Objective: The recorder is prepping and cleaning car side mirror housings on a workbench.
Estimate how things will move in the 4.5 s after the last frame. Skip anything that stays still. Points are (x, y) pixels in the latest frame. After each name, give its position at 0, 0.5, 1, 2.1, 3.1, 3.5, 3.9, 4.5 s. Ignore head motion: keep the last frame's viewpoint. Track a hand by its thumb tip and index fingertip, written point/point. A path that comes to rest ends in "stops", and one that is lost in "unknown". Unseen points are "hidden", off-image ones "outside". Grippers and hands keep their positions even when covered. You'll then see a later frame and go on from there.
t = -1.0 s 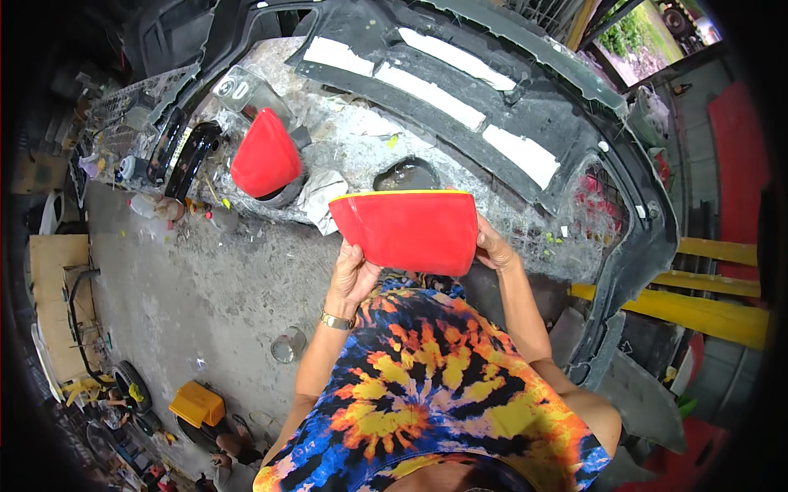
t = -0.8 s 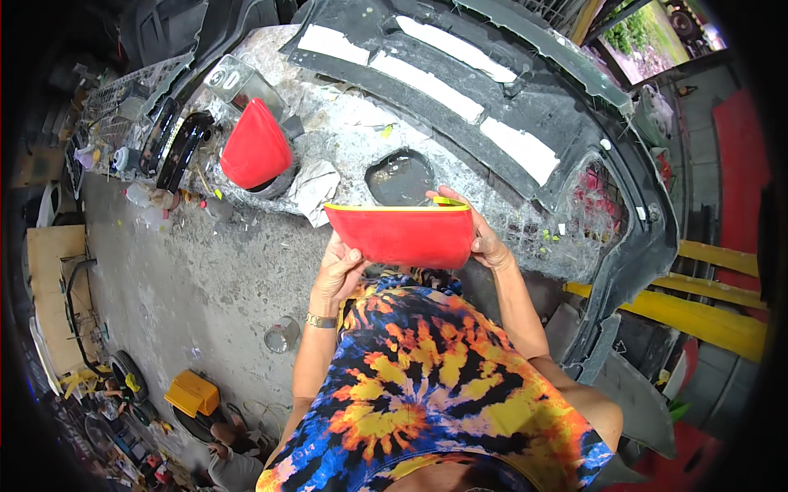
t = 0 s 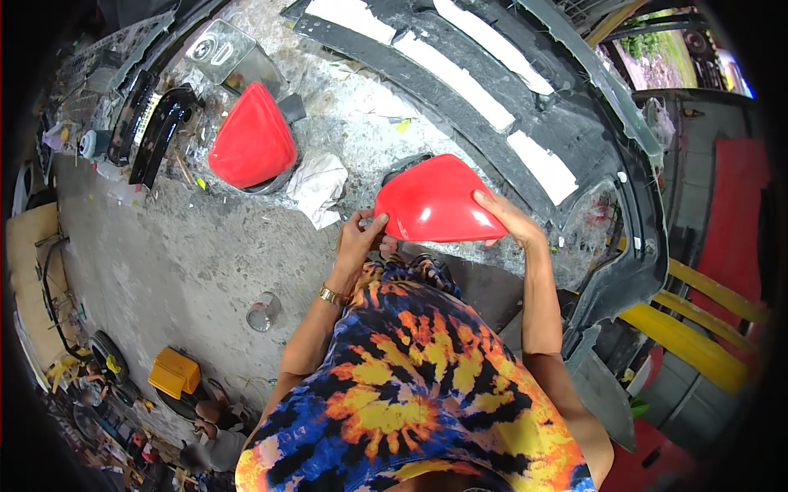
red side mirror housing: (438, 202) (438, 187) (444, 182) (458, 160) stops
left hand: (386, 216)/(378, 214) (389, 206)/(384, 212) (389, 204)/(384, 208) (330, 237)/(337, 242) (342, 262)/(330, 262) (350, 265)/(344, 276) (334, 266)/(349, 268) (209, 350)/(232, 313)
right hand: (482, 193)/(472, 197) (475, 163)/(476, 173) (482, 159)/(478, 169) (495, 220)/(480, 211) (441, 276)/(428, 265) (434, 276)/(423, 265) (406, 290)/(385, 265) (223, 313)/(206, 295)

